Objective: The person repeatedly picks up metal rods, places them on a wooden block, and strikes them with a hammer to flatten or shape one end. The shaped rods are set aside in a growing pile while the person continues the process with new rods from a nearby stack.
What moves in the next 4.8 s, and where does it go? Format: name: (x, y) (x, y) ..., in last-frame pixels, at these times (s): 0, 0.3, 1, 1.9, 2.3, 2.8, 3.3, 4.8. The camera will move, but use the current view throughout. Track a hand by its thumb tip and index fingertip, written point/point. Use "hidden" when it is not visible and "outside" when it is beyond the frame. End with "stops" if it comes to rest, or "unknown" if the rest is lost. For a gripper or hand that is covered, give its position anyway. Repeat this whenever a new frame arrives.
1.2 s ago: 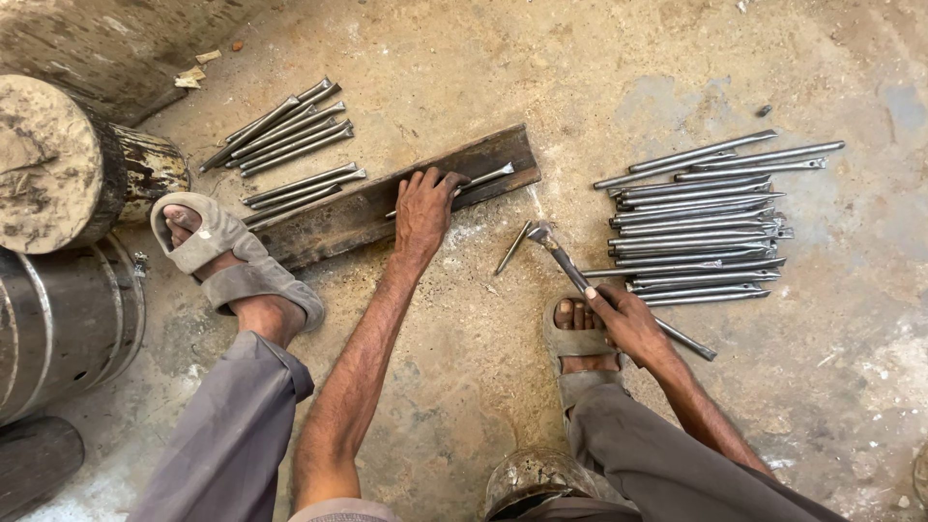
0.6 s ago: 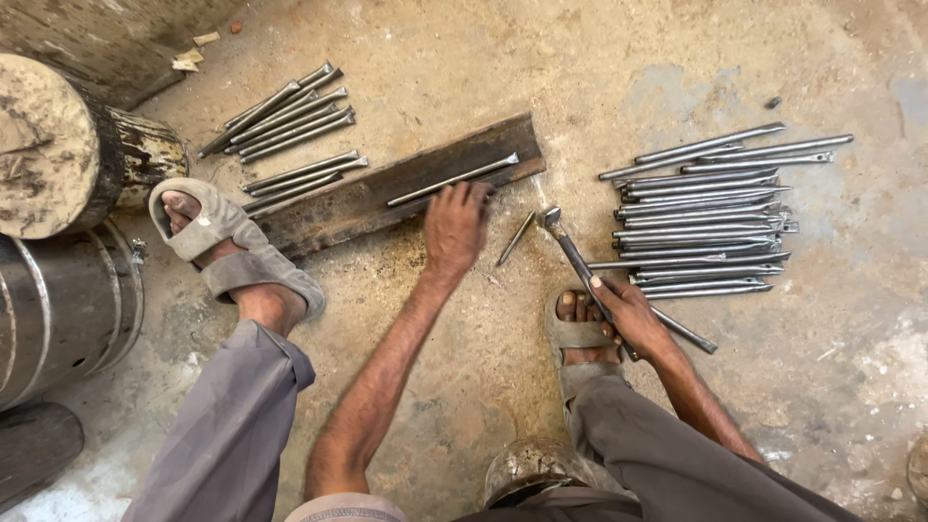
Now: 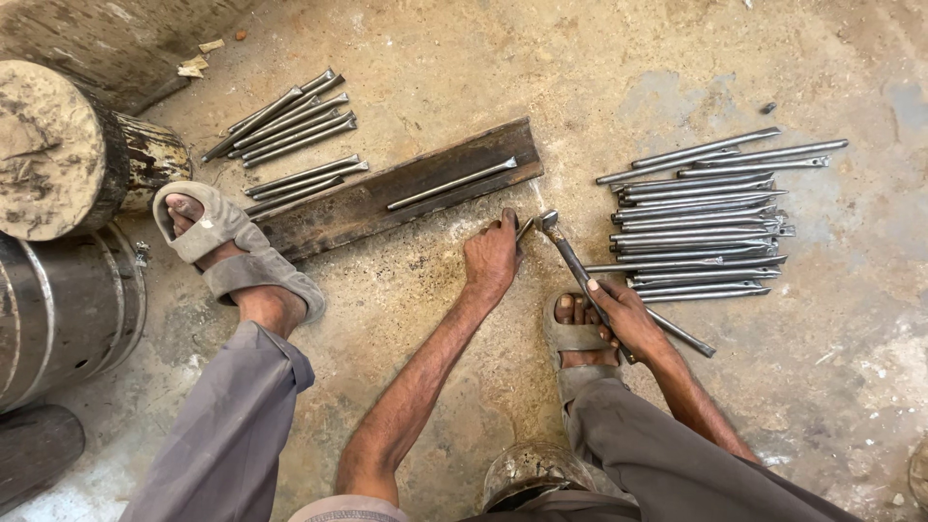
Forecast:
hammer with dark handle: (568, 257) (567, 256) (570, 255) (569, 254) (569, 255) (569, 253) (581, 243) (594, 213)
short metal punch: (521, 233) (508, 240) (495, 148) (491, 145) (498, 148) stops
left hand: (520, 251)/(505, 218) (509, 241)/(510, 235) (497, 157)/(471, 119) (496, 153)/(464, 120) (499, 161)/(476, 122) (500, 155)/(486, 118) (510, 153)/(494, 115) (503, 146)/(491, 108)
right hand: (592, 286)/(584, 299) (592, 287)/(584, 294) (594, 286)/(587, 301) (594, 288)/(587, 300) (592, 286)/(585, 301) (582, 287)/(584, 289) (599, 270)/(601, 276) (615, 259)/(614, 268)

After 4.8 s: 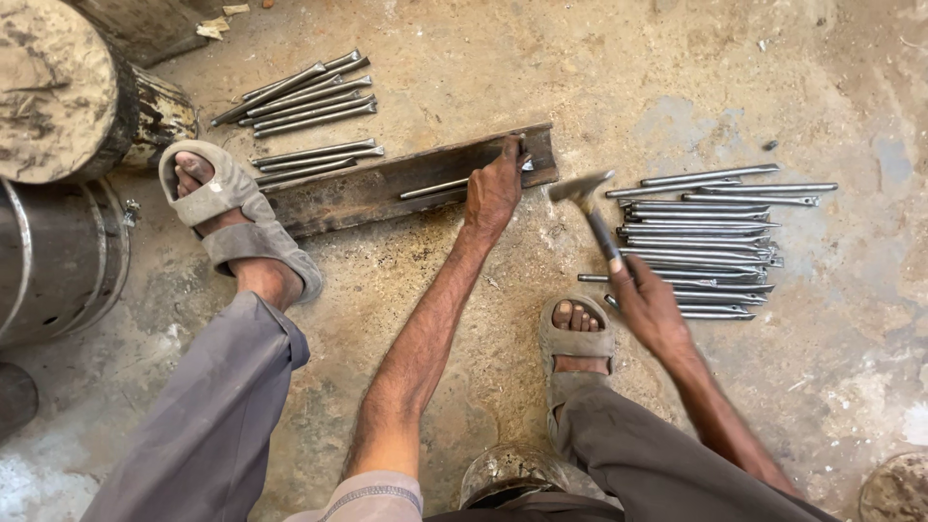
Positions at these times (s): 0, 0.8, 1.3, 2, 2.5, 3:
hammer with dark handle: (599, 226) (667, 126) (591, 162) (684, 122) (598, 163) (585, 159)
left hand: (519, 150)/(514, 111) (518, 155)/(522, 118) (519, 153)/(527, 117) (518, 156)/(525, 123) (515, 156)/(526, 127) (514, 151)/(527, 116)
right hand: (615, 272)/(611, 281) (642, 188)/(639, 184) (614, 201)/(623, 196) (653, 194)/(645, 187) (606, 200)/(614, 199) (617, 203)/(627, 209)

